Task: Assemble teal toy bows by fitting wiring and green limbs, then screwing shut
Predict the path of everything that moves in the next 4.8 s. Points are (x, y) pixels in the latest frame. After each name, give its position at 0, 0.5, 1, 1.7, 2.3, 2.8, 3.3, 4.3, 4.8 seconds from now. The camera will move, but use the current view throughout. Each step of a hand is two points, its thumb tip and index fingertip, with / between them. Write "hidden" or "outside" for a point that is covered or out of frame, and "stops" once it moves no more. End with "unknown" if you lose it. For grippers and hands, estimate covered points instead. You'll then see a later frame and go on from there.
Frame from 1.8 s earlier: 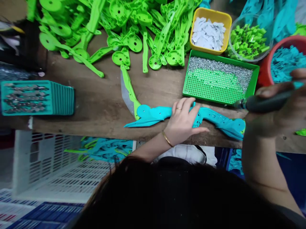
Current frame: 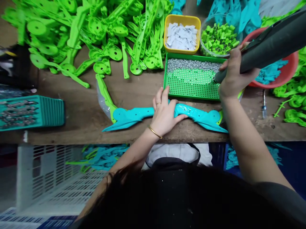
dark gray electric screwdriver: (265, 48) (284, 116) (281, 109) (261, 46) (286, 136) (275, 147) (290, 115) (263, 54) (268, 95)
left hand: (185, 116)/(177, 104) (185, 115)/(178, 100) (184, 115)/(178, 103) (218, 132)/(214, 138) (209, 123)/(215, 137) (211, 122)/(213, 135) (219, 132)/(217, 137) (211, 133)/(206, 108) (212, 126)/(207, 107)
right hand: (235, 51)/(241, 48) (267, 113)/(288, 96) (232, 111)/(246, 98) (224, 55)/(227, 46) (278, 137)/(292, 119) (238, 143)/(240, 125) (266, 94)/(270, 72) (255, 45)/(252, 37) unknown

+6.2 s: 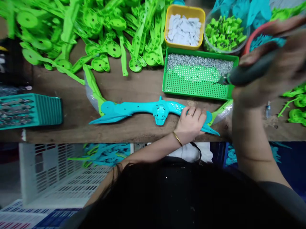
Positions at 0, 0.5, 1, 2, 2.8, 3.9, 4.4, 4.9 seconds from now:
teal toy bow with green limbs: (160, 111) (161, 111) (160, 111) (160, 111) (157, 112) (154, 114) (154, 113) (162, 112)
dark gray electric screwdriver: (268, 64) (273, 78) (277, 91) (279, 97) (289, 87) (296, 83) (301, 85) outside
left hand: (207, 131)/(204, 110) (212, 128)/(204, 109) (210, 127)/(204, 110) (209, 129)/(203, 110) (201, 136)/(212, 119) (207, 143)/(215, 119) (207, 143)/(215, 119) (223, 87)/(222, 75)

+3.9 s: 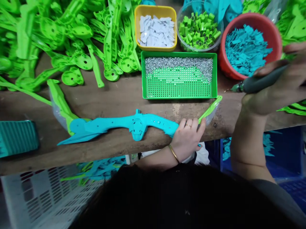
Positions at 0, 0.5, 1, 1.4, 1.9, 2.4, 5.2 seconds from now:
teal toy bow with green limbs: (138, 125) (138, 123) (143, 123) (143, 123) (143, 123) (137, 123) (200, 152)
dark gray electric screwdriver: (273, 76) (274, 81) (293, 50) (304, 34) (278, 37) (283, 52) hidden
left hand: (200, 144)/(204, 119) (199, 144)/(203, 119) (206, 86)/(204, 74) (211, 80)/(214, 70) (205, 82)/(201, 84) (204, 133)/(202, 120) (76, 165)/(54, 151)
right hand: outside (255, 72)/(265, 67) (300, 31)/outside (282, 22)/(283, 20) (243, 40)/(242, 37) (292, 37)/(301, 19) (136, 175)/(110, 154)

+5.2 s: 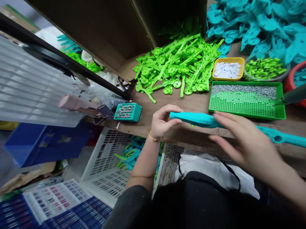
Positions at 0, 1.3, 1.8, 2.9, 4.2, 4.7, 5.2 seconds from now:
teal toy bow with green limbs: (275, 136) (203, 128) (189, 140) (179, 124) (220, 127) (247, 128) (240, 130)
left hand: (183, 123)/(181, 112) (147, 128)/(144, 133) (224, 135)/(226, 122) (226, 141)/(225, 120) (264, 149)/(264, 138) (249, 141)/(247, 116) (212, 128)/(213, 121)

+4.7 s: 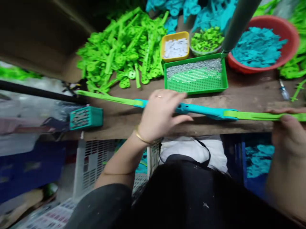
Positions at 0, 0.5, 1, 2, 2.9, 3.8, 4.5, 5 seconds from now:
teal toy bow with green limbs: (183, 108) (190, 110) (183, 113) (203, 117) (109, 136) (110, 118) (115, 113) (120, 108)
left hand: (192, 119)/(188, 96) (165, 115)/(166, 108) (139, 114)/(140, 106) (139, 121)/(137, 117) (109, 141)/(107, 133) (103, 120)/(107, 112) (107, 115)/(108, 104) (114, 113)/(111, 101)
right hand: (280, 114)/(295, 111) (189, 123)/(194, 97) (170, 120)/(173, 102) (142, 122)/(148, 117) (160, 58)/(160, 49) unknown

